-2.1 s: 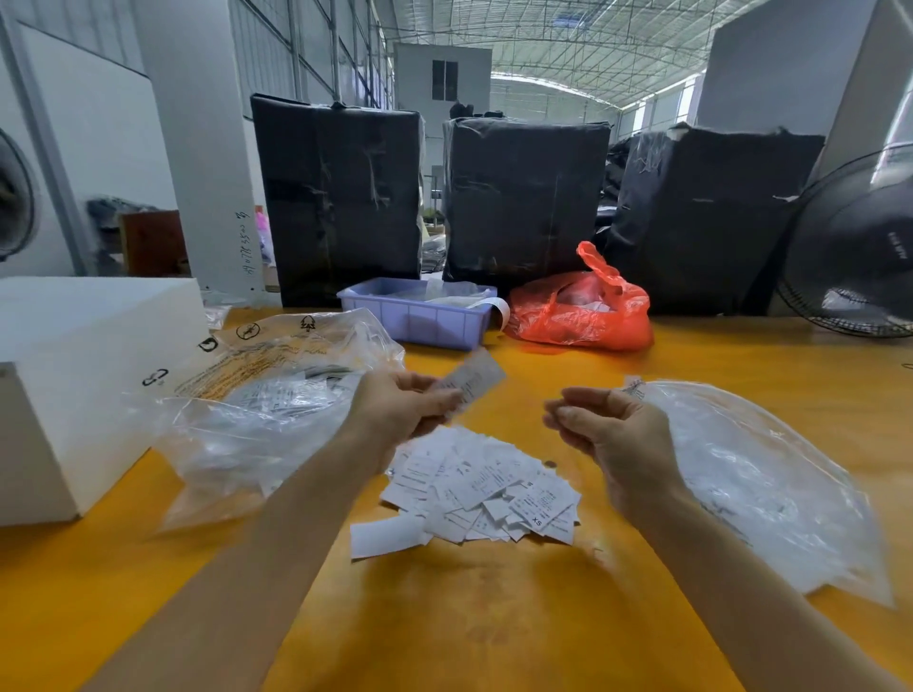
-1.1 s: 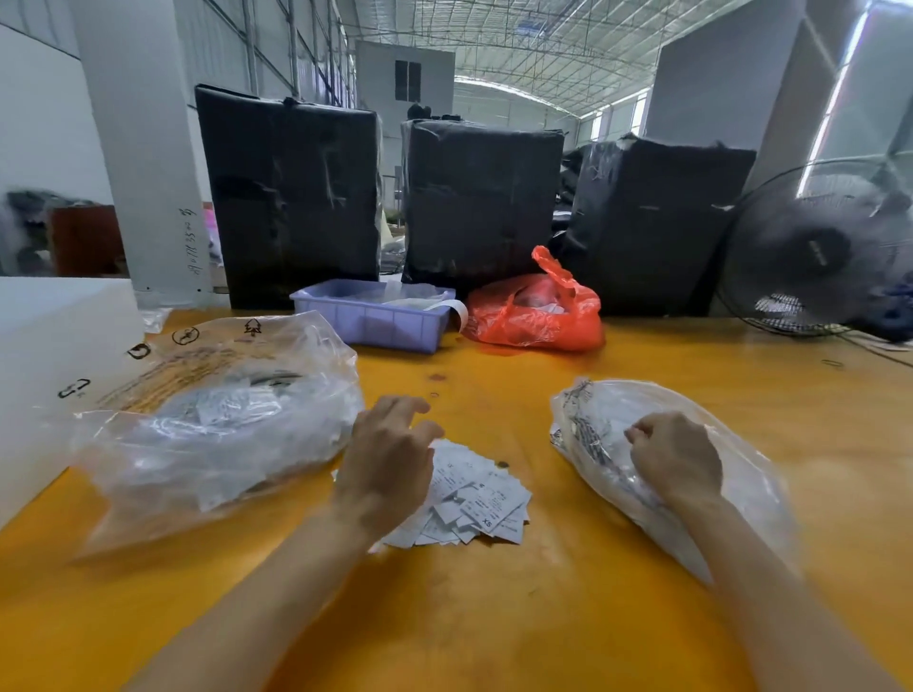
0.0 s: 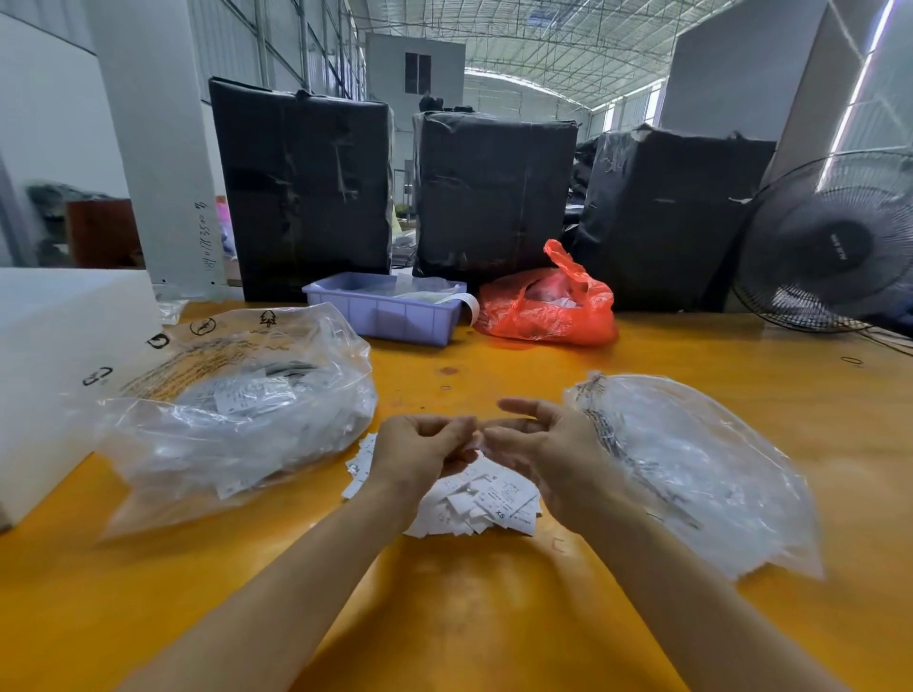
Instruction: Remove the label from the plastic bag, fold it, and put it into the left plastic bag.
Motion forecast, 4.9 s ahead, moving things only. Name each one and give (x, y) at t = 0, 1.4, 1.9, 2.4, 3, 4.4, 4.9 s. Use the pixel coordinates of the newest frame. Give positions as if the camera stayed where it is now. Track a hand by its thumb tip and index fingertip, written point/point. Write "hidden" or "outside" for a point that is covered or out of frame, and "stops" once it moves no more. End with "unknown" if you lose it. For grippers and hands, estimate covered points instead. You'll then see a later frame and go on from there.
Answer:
white printed label: hidden (496, 491) (460, 496) (457, 477) (488, 437) stops
small clear plastic sleeve: (478, 437) (446, 414) (448, 417) (444, 413) (453, 417) (457, 426) (461, 429)
left hand: (474, 419)/(478, 431) (467, 424)/(433, 407) (466, 420)/(440, 407) (460, 419)/(433, 408) (467, 423)/(441, 411) (479, 435)/(457, 414) (488, 444)/(465, 421)
right hand: (483, 436)/(494, 406) (487, 523)/(499, 469) (483, 460)/(490, 443) (461, 469)/(458, 477) (480, 446)/(494, 410) (490, 416)/(488, 418) (484, 422)/(483, 424)

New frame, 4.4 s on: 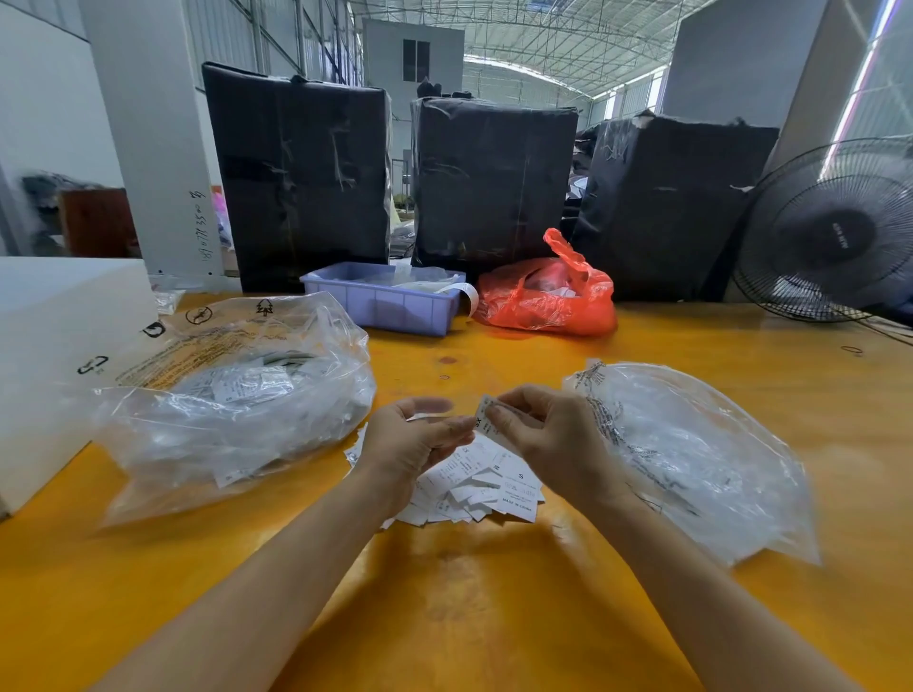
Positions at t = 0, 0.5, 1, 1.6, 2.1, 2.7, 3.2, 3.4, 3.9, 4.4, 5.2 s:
white printed label: (492, 424) (493, 425) (502, 420) (504, 420) (499, 425) (496, 425) (509, 416) (508, 419) (510, 418) (492, 431) (450, 407)
left hand: (477, 423)/(455, 402) (487, 432)/(463, 409) (479, 423)/(454, 402) (481, 424)/(456, 402) (479, 423)/(454, 400) (474, 411)/(453, 400) (479, 415)/(456, 399) (477, 412)/(453, 394) (480, 411)/(456, 393) (483, 424)/(461, 402) (482, 403)/(451, 391)
right hand: (488, 404)/(487, 406) (482, 410)/(481, 412) (492, 401)/(493, 407) (493, 400)/(496, 407) (488, 407)/(490, 412) (480, 417)/(479, 418) (495, 403)/(494, 404) (493, 408)/(495, 412) (494, 408)/(498, 410) (472, 446)/(490, 404) (474, 408)/(471, 397)

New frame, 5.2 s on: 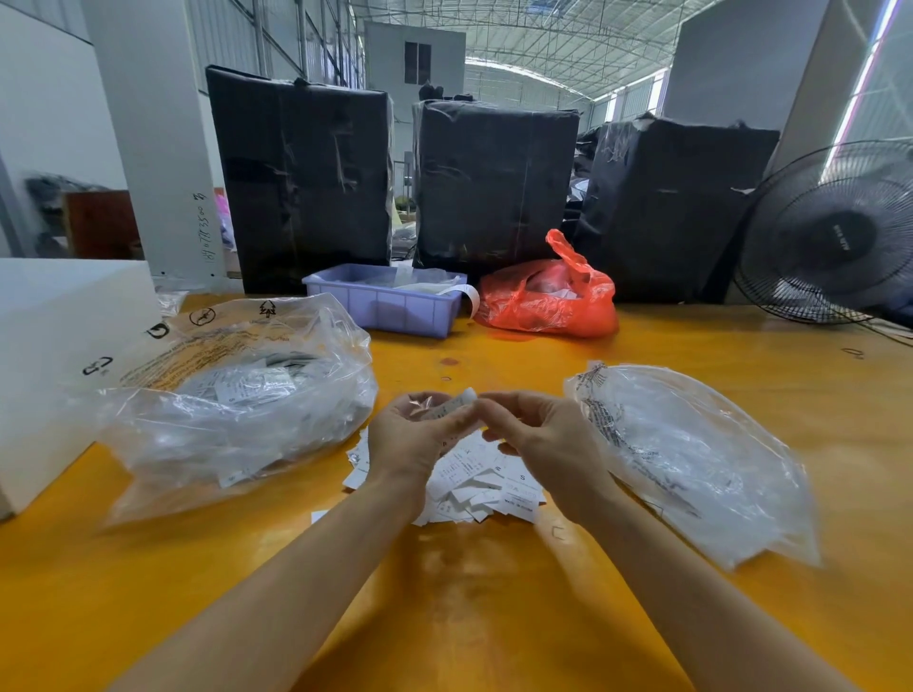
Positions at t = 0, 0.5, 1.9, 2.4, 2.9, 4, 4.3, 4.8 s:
white printed label: (452, 408) (486, 418) (325, 353) hidden hidden hidden hidden hidden
small clear plastic sleeve: (452, 408) (486, 418) (325, 353) hidden hidden hidden hidden hidden
small clear plastic sleeve: hidden hidden hidden hidden hidden (477, 422) (482, 419) (452, 423)
left hand: (484, 405)/(453, 393) (476, 404)/(479, 418) (343, 342)/(340, 347) (241, 374)/(227, 385) (264, 338)/(234, 314) (470, 402)/(475, 417) (495, 430)/(478, 413) (447, 423)/(435, 405)
right hand: (475, 410)/(473, 399) (506, 402)/(501, 389) (641, 363)/(633, 356) (650, 438)/(651, 436) (640, 426)/(660, 420) (482, 428)/(497, 392) (486, 425)/(491, 399) (502, 511)/(516, 455)

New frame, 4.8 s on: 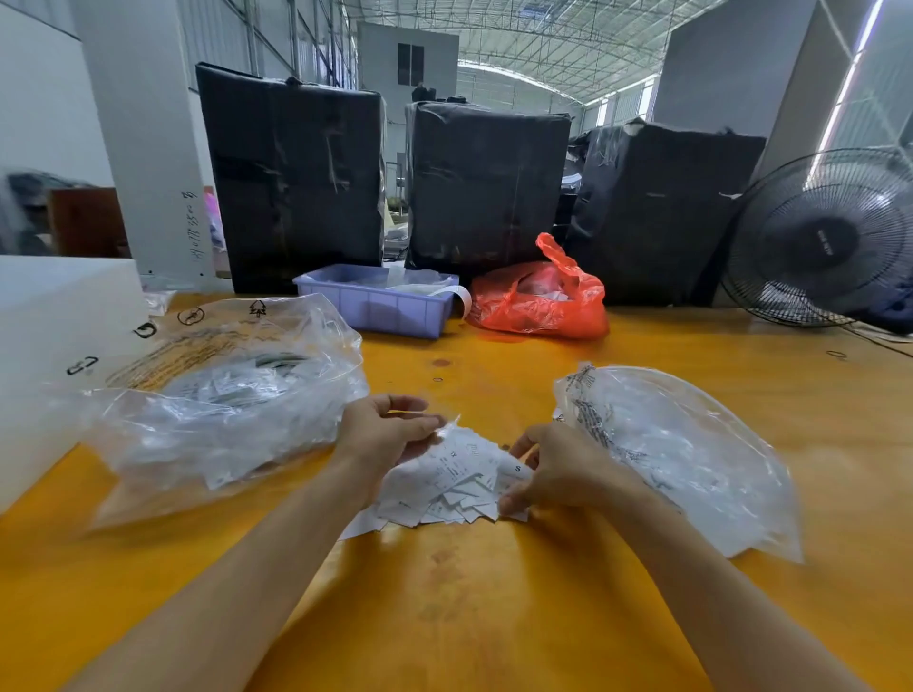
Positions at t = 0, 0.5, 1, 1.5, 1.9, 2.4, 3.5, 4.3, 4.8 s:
white printed label: (512, 488) (516, 430) (515, 400) (508, 412) (509, 411) (492, 430) (444, 430) (454, 392) (222, 376)
small clear plastic sleeve: (444, 424) (450, 415) (455, 417) (459, 419) (465, 420) (469, 431) (444, 430) (454, 391) (222, 376)
left hand: (438, 423)/(426, 406) (453, 412)/(445, 412) (470, 424)/(452, 407) (474, 424)/(456, 406) (481, 425)/(461, 407) (475, 423)/(466, 415) (461, 387)/(462, 398) (441, 409)/(433, 404) (198, 384)/(183, 383)
right hand: (492, 512)/(507, 456) (505, 433)/(513, 423) (498, 401)/(505, 383) (488, 408)/(493, 392) (489, 405)/(495, 388) (493, 412)/(476, 409) (461, 419)/(460, 398) (566, 372)/(565, 363) (631, 447)/(644, 440)

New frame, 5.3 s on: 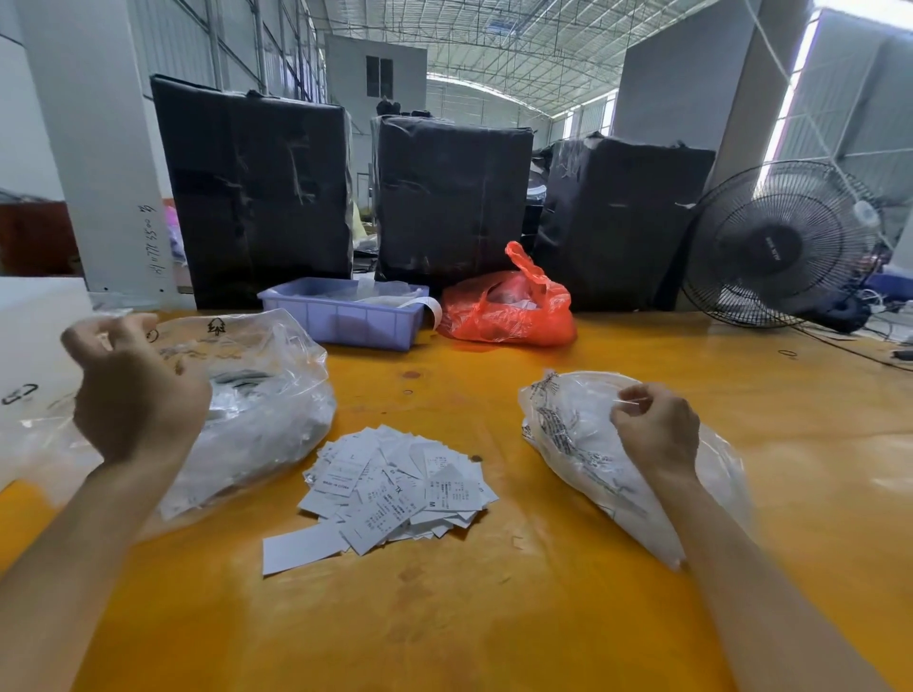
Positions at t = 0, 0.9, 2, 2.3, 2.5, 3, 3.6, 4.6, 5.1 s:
white printed label: (455, 484) (455, 484) (455, 484) (453, 491) (450, 484) (467, 430) (466, 438) (465, 415) (474, 402)
small clear plastic sleeve: (623, 405) (459, 397) (405, 412) (398, 419) (419, 421) (429, 416) (442, 418) (413, 437) (428, 454)
left hand: (180, 359)/(147, 324) (463, 412)/(466, 415) (409, 417)/(398, 421) (394, 442)/(396, 423) (412, 438)/(397, 431) (423, 422)/(421, 425) (428, 408)/(435, 420) (416, 413)/(416, 427) (449, 442)/(437, 444)
right hand: (621, 407)/(622, 394) (454, 393)/(433, 432) (466, 463)/(470, 450) (437, 515)/(451, 478) (444, 489)/(459, 480) (470, 418)/(459, 427) (446, 432)/(454, 440) (459, 417)/(466, 405) (467, 398)/(465, 394)

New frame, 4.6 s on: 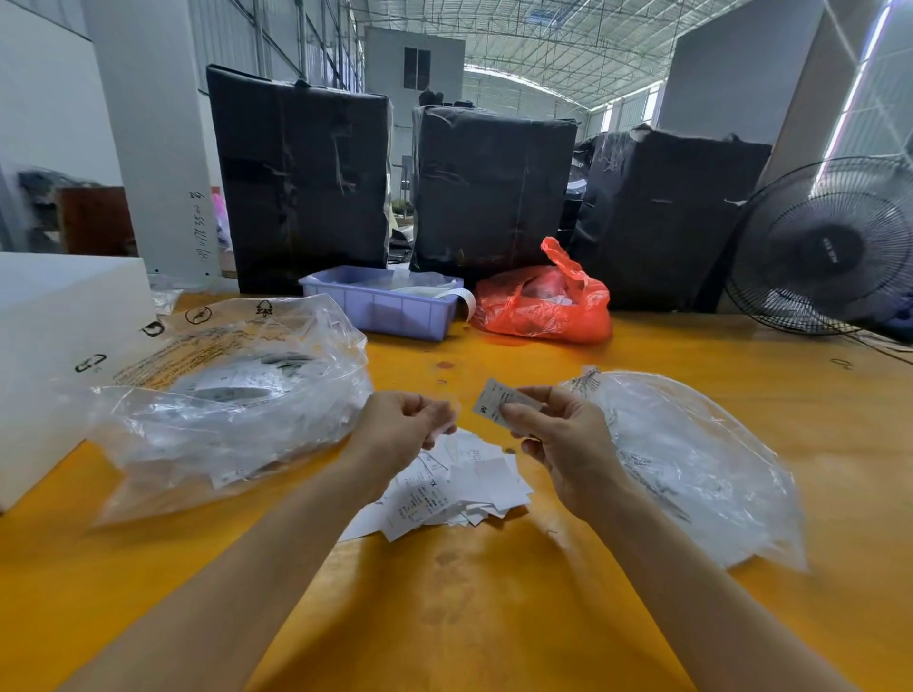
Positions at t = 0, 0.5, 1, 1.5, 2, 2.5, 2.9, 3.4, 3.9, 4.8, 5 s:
white printed label: (505, 405) (517, 393) (510, 400) (513, 401) (512, 401) (504, 409) (518, 399) (513, 403) (512, 404) (501, 423) (495, 429)
small clear plastic sleeve: (451, 425) (466, 442) (466, 443) (468, 442) (459, 442) (462, 433) (464, 419) (465, 423) (461, 417) (466, 424) (471, 429)
left hand: (455, 402)/(455, 415) (487, 432)/(475, 433) (486, 438)/(478, 440) (486, 439)/(479, 439) (478, 441)/(478, 436) (480, 443)/(476, 439) (485, 443)/(477, 436) (486, 443)/(474, 428) (486, 437)/(471, 418) (484, 424)/(466, 415) (480, 425)/(466, 421)
right hand: (497, 408)/(505, 396) (508, 389)/(506, 385) (494, 406)/(500, 400) (499, 402)/(505, 400) (497, 404)/(504, 399) (491, 410)/(497, 408) (502, 402)/(508, 397) (498, 407)/(504, 402) (498, 407)/(506, 400) (486, 431)/(493, 423) (473, 446)/(485, 429)

